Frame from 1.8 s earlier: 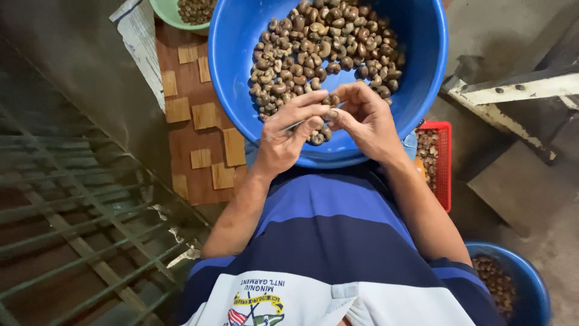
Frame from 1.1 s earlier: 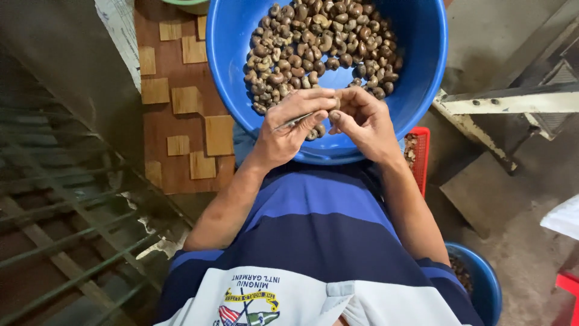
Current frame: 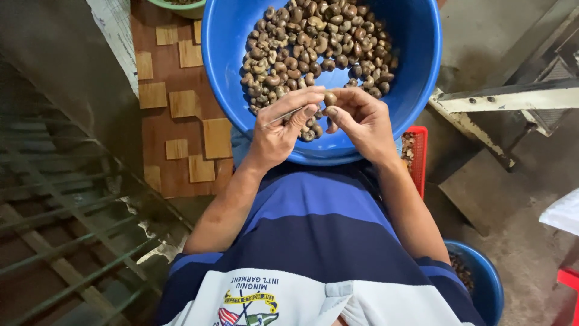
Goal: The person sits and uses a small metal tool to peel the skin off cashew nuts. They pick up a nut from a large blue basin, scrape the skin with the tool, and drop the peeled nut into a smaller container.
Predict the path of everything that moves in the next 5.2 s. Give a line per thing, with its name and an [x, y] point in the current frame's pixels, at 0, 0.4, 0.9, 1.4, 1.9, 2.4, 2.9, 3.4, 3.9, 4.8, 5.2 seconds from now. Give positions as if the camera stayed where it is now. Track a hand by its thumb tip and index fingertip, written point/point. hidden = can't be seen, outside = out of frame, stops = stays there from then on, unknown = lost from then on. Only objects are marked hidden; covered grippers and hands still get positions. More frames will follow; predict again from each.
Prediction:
brown cashew nut: [330, 98] [330, 96] [330, 98] [329, 104] [330, 103] [397, 91] hidden hidden hidden hidden hidden
right hand: [328, 110]/[326, 94] [327, 105]/[329, 90] [329, 108]/[331, 90] [329, 114]/[332, 94] [327, 114]/[334, 91] [393, 101]/[403, 83] [412, 165]/[421, 163] [387, 80]/[382, 71] [349, 99]/[350, 89] [330, 110]/[334, 90] [330, 117]/[331, 97]

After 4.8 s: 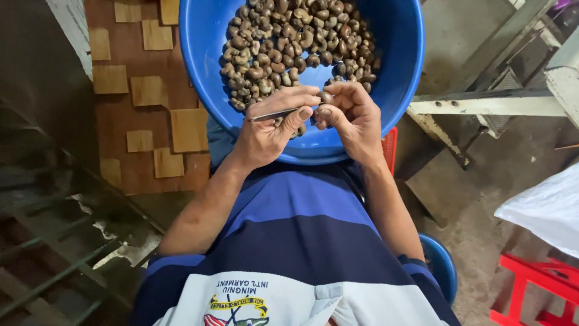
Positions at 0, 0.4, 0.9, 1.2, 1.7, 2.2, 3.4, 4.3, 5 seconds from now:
left hand: [309, 107]/[317, 95] [308, 110]/[318, 95] [304, 112]/[316, 98] [310, 113]/[318, 101] [316, 117]/[325, 106] [317, 117]/[326, 108] [315, 116]/[324, 105] [310, 114]/[319, 103] [315, 116]/[321, 104]
right hand: [322, 108]/[326, 88] [323, 116]/[324, 95] [314, 115]/[327, 98] [315, 114]/[328, 97] [321, 111]/[327, 95] [322, 109]/[328, 95] [320, 115]/[327, 95] stops

